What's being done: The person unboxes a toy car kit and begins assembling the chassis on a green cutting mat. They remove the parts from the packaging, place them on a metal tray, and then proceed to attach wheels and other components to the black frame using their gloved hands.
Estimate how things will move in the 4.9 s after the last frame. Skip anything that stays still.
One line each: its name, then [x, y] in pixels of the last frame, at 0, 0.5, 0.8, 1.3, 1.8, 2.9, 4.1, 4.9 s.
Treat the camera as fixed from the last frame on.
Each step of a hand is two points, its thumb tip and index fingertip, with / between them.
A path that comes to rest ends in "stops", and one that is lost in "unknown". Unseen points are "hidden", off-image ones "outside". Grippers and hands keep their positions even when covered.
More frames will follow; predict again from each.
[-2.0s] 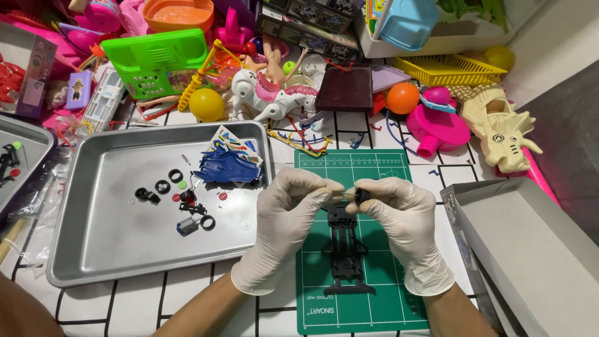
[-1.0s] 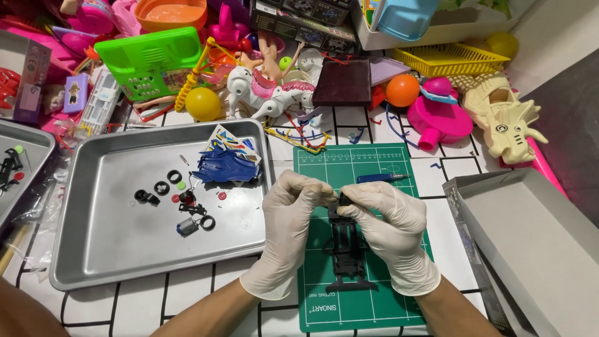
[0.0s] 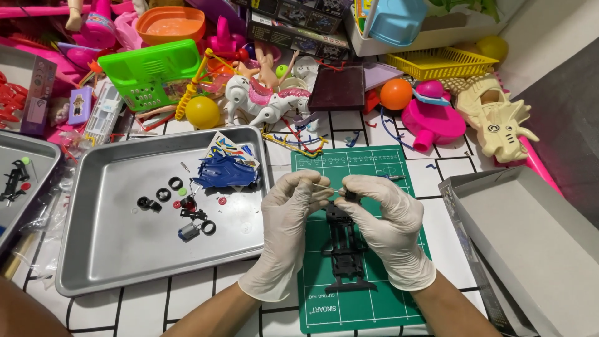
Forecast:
small black wheel hub: [350, 195] [346, 199] [342, 202] [345, 195] [339, 190] [344, 187] [336, 200] [333, 199]
left hand: [311, 175]/[318, 178] [313, 175]/[315, 182] [310, 177]/[311, 186] [318, 176]/[321, 176] [312, 176]/[313, 169] [296, 173]/[315, 179] [317, 179]/[317, 187] [317, 182]/[314, 189]
right hand: [334, 196]/[346, 184] [330, 199]/[342, 189] [329, 205]/[342, 191] [327, 198]/[342, 183] [330, 198]/[335, 182] [336, 195]/[340, 177] [329, 202]/[333, 188] [321, 201]/[327, 188]

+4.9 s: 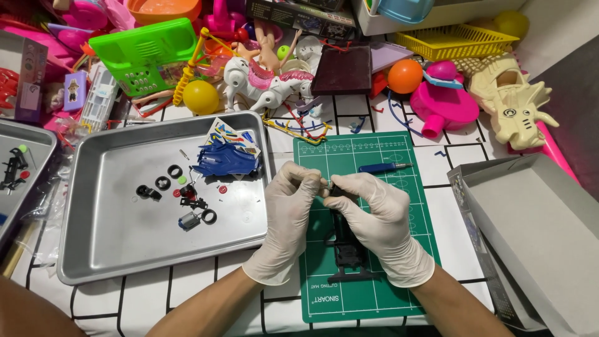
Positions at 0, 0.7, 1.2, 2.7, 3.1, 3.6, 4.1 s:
left hand: [320, 171]/[317, 179] [315, 166]/[314, 174] [318, 170]/[315, 178] [315, 163]/[313, 168] [318, 165]/[316, 172] [305, 157]/[315, 159] [301, 157]/[315, 157]
right hand: [324, 191]/[330, 179] [330, 190]/[334, 176] [335, 186]/[333, 185] [328, 188]/[331, 172] [333, 184]/[332, 176] [330, 186]/[333, 172] [329, 186]/[333, 171]

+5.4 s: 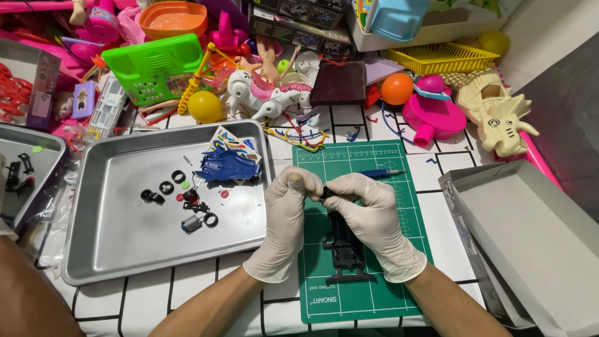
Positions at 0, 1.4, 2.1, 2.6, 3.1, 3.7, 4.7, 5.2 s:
small black wheel hub: [328, 192] hidden [338, 188] [339, 187] [341, 184] [347, 177] [362, 175] [363, 176]
thin metal axle: hidden hidden [328, 184] [330, 186] [330, 182] [333, 176] [343, 176] [341, 177]
left hand: [295, 170]/[312, 191] [314, 183]/[326, 201] [320, 173]/[318, 167] [321, 173]/[320, 174] [320, 174]/[319, 170] [325, 173]/[324, 164] [318, 171]/[322, 169] [325, 171]/[325, 161]
right hand: [323, 196]/[325, 183] [323, 199]/[324, 189] [332, 195]/[341, 177] [334, 192]/[339, 180] [338, 189]/[341, 173] [342, 184]/[343, 168] [355, 175]/[352, 166] [359, 176]/[352, 166]

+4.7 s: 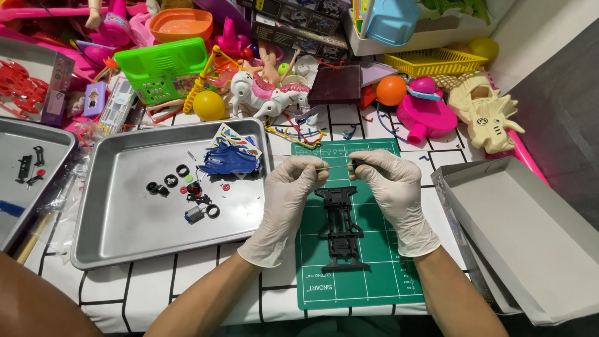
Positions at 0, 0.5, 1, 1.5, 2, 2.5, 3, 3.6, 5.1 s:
small black wheel hub: [357, 165] [358, 167] [356, 165] [352, 167] [346, 174] [352, 170] [350, 171] [355, 166] [339, 181]
thin metal axle: [339, 167] [337, 167] [336, 168] [334, 168] [328, 179] [333, 178] [332, 180] [334, 170] [372, 181]
small black wheel hub: [163, 191] [163, 191] [161, 189] [159, 188] [184, 176] [214, 201] [239, 222] stops
black rubber tire: [194, 188] [194, 188] [194, 188] [194, 188] [194, 188] [194, 188] [194, 189] [238, 165] [334, 181]
left hand: [316, 162]/[320, 160] [322, 160]/[323, 151] [190, 165]/[193, 159] [157, 194]/[163, 180] [190, 188]/[188, 171] [240, 187]/[242, 167] [194, 188]/[196, 174] [237, 172]/[247, 156] [338, 189]/[335, 166]
right hand: [350, 165]/[348, 157] [354, 167]/[348, 157] [355, 168]/[351, 159] [347, 170]/[343, 166] [336, 183]/[341, 160] [343, 174]/[343, 162] [342, 175]/[339, 164] [348, 171]/[345, 159] [337, 186]/[344, 177]

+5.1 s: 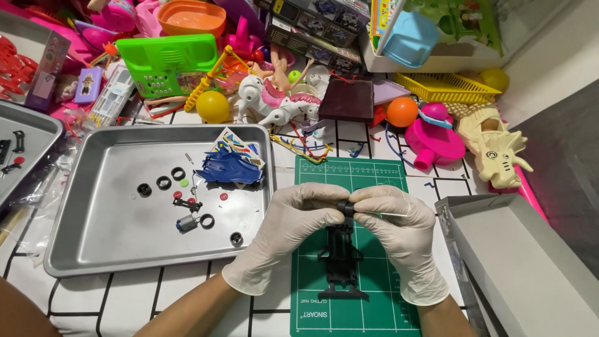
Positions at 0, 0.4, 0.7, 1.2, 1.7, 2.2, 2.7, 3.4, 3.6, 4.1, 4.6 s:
small black wheel hub: [351, 210] [347, 215] [344, 218] [342, 215] [345, 209] [345, 205] [342, 210] [343, 211] [344, 211] [340, 214] [339, 201]
thin metal axle: [386, 214] [376, 218] [378, 216] [369, 215] hidden hidden hidden hidden hidden hidden hidden
left hand: [349, 218]/[346, 192] [347, 223]/[340, 199] [345, 224]/[336, 202] [346, 224]/[336, 202] [346, 214]/[342, 190] [345, 210]/[340, 191] [344, 211]/[340, 199] [344, 214]/[342, 203] [343, 212]/[344, 197] [343, 218]/[344, 201] [341, 210]/[339, 185]
right hand: [348, 215]/[356, 207] [344, 216]/[353, 214] [338, 213]/[349, 212] [336, 212]/[345, 213] [346, 212]/[353, 205] [349, 202]/[346, 203] [345, 206]/[343, 212] [346, 208]/[343, 216] [349, 205]/[342, 208] [341, 212]/[339, 218] [345, 200]/[339, 202]

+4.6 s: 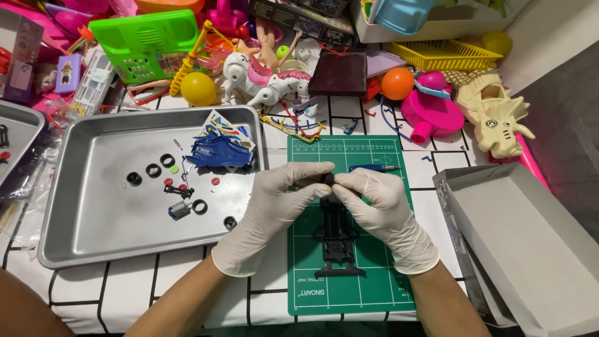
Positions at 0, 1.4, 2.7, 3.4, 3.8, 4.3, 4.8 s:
black toy car chassis: [337, 234] [337, 234] [336, 229] [332, 229] [316, 203] [311, 193] [310, 194]
small black wheel hub: [329, 180] [336, 180] [397, 175] [391, 184] [376, 179] [349, 177] [354, 177]
black rubber tire: [329, 180] [336, 180] [397, 175] [391, 184] [376, 179] [349, 177] [354, 177]
left hand: [332, 188]/[329, 163] [328, 179]/[330, 163] [326, 208]/[332, 177] [323, 203]/[326, 170] [314, 179]/[308, 151] [320, 179]/[307, 153] [327, 186]/[315, 168]
right hand: [336, 178]/[329, 181] [329, 190]/[333, 168] [391, 185]/[395, 163] [383, 195]/[391, 170] [367, 188]/[378, 166] [349, 187]/[355, 168] [354, 183]/[360, 167]

